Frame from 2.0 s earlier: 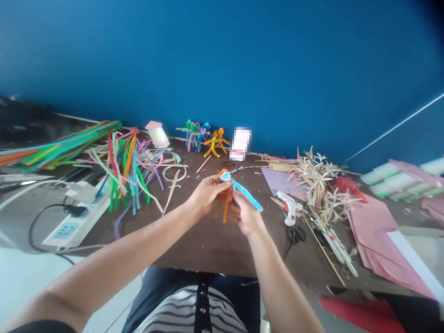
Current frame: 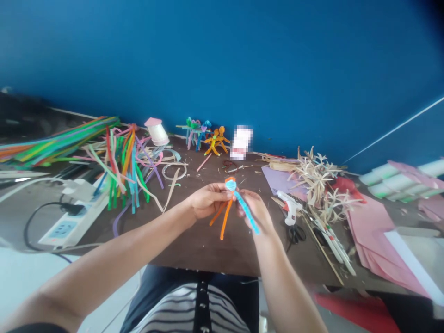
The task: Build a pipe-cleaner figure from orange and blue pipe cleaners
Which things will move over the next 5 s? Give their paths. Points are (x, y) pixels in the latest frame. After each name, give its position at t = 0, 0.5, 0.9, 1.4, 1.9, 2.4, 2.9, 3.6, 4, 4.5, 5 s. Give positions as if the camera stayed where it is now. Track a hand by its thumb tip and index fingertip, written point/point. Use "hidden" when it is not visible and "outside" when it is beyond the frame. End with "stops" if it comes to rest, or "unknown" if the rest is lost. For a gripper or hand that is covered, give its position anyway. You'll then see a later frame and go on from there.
orange and blue pipe-cleaner figure: (233, 195) (233, 196) (236, 192) (238, 194) (237, 195) (238, 197) (235, 196) (233, 211) (235, 219) (232, 229) (236, 227)
left hand: (234, 196)/(235, 192) (234, 196)/(234, 192) (236, 190)/(236, 186) (232, 196)/(239, 179) (234, 185)/(235, 189) (240, 197)/(241, 196) (237, 192)/(235, 195) (236, 208)/(236, 209) (237, 218)/(239, 221) (231, 230)/(234, 233) (230, 226)/(231, 231)

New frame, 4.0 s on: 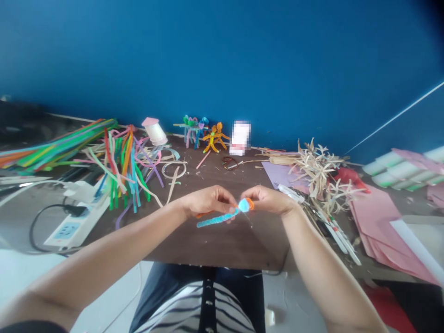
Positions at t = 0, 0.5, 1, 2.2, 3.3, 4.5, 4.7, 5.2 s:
orange and blue pipe-cleaner figure: (234, 213) (232, 223) (236, 221) (221, 199) (233, 196) (239, 192) stops
left hand: (237, 211)/(238, 215) (231, 223)/(234, 226) (231, 220)/(232, 225) (227, 197)/(224, 202) (234, 193)/(235, 199) (238, 190)/(237, 185) (239, 189)/(240, 185) (239, 186)/(236, 194)
right hand: (244, 208)/(244, 211) (242, 214)/(241, 214) (234, 191)/(235, 195) (230, 188)/(227, 192) (242, 194)/(244, 196) (240, 196)/(239, 190) stops

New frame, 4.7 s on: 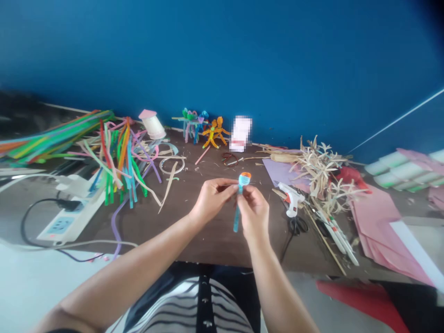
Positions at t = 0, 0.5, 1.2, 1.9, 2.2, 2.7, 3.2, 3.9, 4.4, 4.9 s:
orange and blue pipe-cleaner figure: (240, 191) (238, 191) (239, 193) (236, 192) (239, 191) (236, 191) (234, 190) (230, 192) (231, 187) (228, 197)
left hand: (238, 187)/(240, 183) (238, 184)/(235, 192) (238, 186)/(236, 193) (234, 182)/(234, 193) (238, 187)/(238, 193) (235, 191)/(234, 195) (233, 189)/(233, 190) (231, 198)/(231, 195) (230, 189)/(231, 190) (226, 194)/(228, 197)
right hand: (239, 194)/(239, 190) (238, 193)/(238, 187) (237, 197)/(238, 188) (238, 193)/(242, 191) (241, 191)/(242, 188) (237, 191)/(235, 190) (230, 204)/(226, 202) (233, 196)/(228, 200) (234, 199)/(230, 198) (240, 190)/(235, 193)

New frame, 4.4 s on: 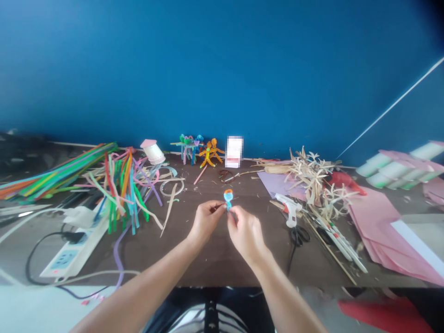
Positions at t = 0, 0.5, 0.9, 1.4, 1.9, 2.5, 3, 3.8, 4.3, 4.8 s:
orange and blue pipe-cleaner figure: (228, 203) (226, 214) (222, 226) (223, 240) (214, 223) (240, 189) (232, 195) (229, 198) (229, 202) (229, 208)
left hand: (227, 205)/(228, 206) (224, 211)/(226, 213) (223, 220)/(222, 226) (222, 237)/(217, 241) (216, 226)/(220, 224) (208, 178)/(210, 176) (232, 199)/(231, 200) (228, 202)/(226, 205) (227, 208)/(227, 207) (226, 213)/(227, 215)
right hand: (231, 215)/(229, 215) (236, 206)/(232, 208) (233, 217)/(228, 219) (226, 230)/(222, 225) (223, 224)/(222, 220) (245, 189)/(244, 191) (238, 201)/(235, 200) (234, 209)/(228, 206) (234, 211)/(233, 208) (229, 219)/(228, 216)

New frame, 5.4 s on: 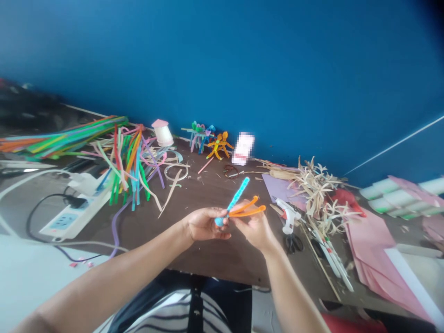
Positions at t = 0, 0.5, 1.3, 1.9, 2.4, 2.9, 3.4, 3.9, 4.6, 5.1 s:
right hand: (232, 215)/(229, 214) (234, 221)/(229, 221) (229, 223)/(230, 220) (234, 220)/(229, 221) (232, 216)/(230, 225) (229, 224)/(228, 226) (230, 217)/(230, 222) (231, 216)/(231, 221) (232, 213)/(230, 214) (233, 209)/(229, 210)

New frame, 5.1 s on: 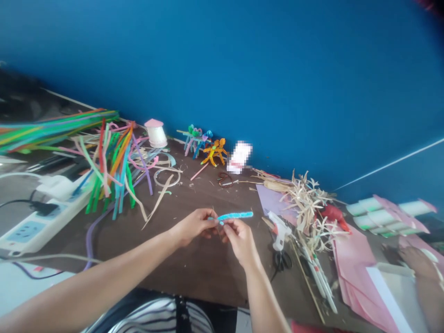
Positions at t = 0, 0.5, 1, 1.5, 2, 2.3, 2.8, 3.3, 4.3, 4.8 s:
right hand: (225, 224)/(221, 225) (218, 228)/(219, 231) (223, 224)/(220, 226) (222, 223)/(219, 230) (223, 223)/(227, 230) (221, 223)/(221, 223) (222, 224)/(217, 223) (223, 223)/(219, 227) (219, 225)/(218, 235) (219, 226)/(218, 232)

